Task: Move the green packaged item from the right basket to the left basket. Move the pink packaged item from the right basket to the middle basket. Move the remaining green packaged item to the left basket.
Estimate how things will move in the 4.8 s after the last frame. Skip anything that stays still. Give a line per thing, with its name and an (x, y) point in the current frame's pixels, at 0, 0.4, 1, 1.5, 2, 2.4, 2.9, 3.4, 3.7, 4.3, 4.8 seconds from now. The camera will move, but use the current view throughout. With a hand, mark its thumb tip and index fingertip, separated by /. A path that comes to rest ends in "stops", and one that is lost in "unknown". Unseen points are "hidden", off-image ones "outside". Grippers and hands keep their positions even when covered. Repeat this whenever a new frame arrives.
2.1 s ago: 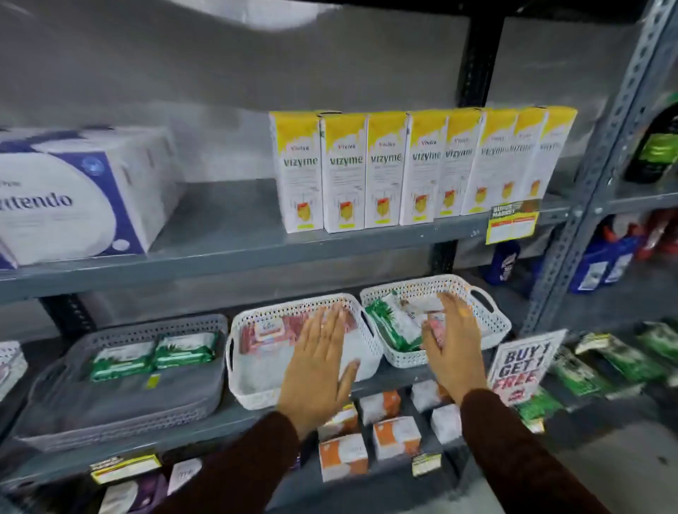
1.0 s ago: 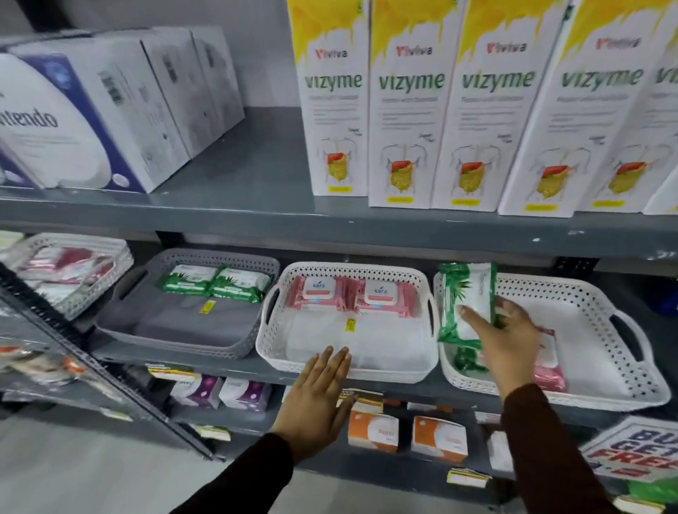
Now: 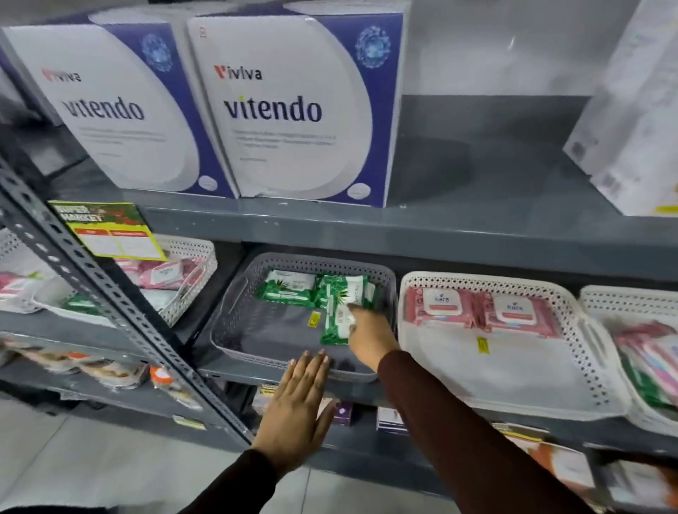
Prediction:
pink wipes pack: hidden outside outside (540, 336) (533, 340) stops
pink wipes pack: outside outside outside outside outside outside (480, 327) (454, 340) stops
green wipes pack: (660, 381) (660, 381) (660, 381) (660, 381) (660, 381) (660, 381) (660, 381) (660, 381) (667, 373) (453, 310) (279, 304)
left hand: (335, 401)/(326, 359) (464, 419)/(456, 373) (593, 445)/(580, 401) (544, 430)/(533, 388) (620, 445)/(595, 399) (586, 441)/(568, 394) (480, 411)/(455, 371) (541, 430)/(511, 386) (603, 439)/(572, 390) (364, 387)/(342, 358) (259, 367)/(256, 348)
right hand: (359, 328)/(348, 306) (569, 337)/(554, 320) outside (551, 345)/(545, 330) outside outside (482, 344)/(485, 319) (616, 336)/(612, 325) (646, 381)/outside (442, 335)/(459, 309) (273, 323)/(282, 309)

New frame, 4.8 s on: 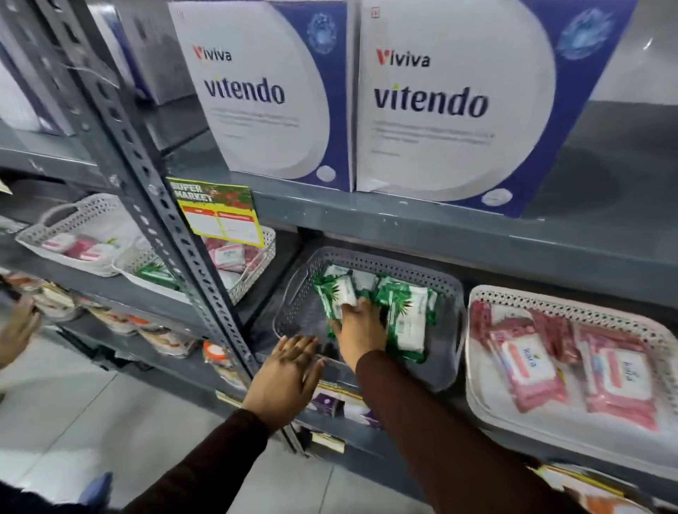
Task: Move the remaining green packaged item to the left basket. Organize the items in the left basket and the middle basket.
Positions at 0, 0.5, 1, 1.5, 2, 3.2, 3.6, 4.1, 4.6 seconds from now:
green wipes pack: (408, 321) (408, 321) (408, 321) (408, 321) (408, 321) (391, 328) (392, 329) (394, 331) (397, 332)
pink wipes pack: (618, 379) (618, 379) (620, 374) (613, 407) (607, 388) stops
pink wipes pack: (527, 364) (527, 364) (532, 377) (525, 371) (524, 367) stops
green wipes pack: (338, 300) (340, 304) (340, 304) (340, 304) (340, 304) (336, 310) (337, 311) (340, 316) (336, 312)
left hand: (321, 362)/(317, 342) (428, 354)/(421, 364) (522, 374)/(560, 347) (541, 389)/(534, 350) (515, 365)/(529, 348) (326, 314)/(335, 291) (352, 290)/(344, 278) (364, 294)/(365, 270) (530, 348)/(531, 319)
right hand: (333, 319)/(342, 306) (509, 347)/(505, 332) (613, 374)/(641, 357) (648, 426)/(596, 378) (632, 411)/(596, 368) (415, 350)/(375, 313) (379, 315)/(388, 286) (383, 296)/(390, 277) (583, 354)/(581, 332)

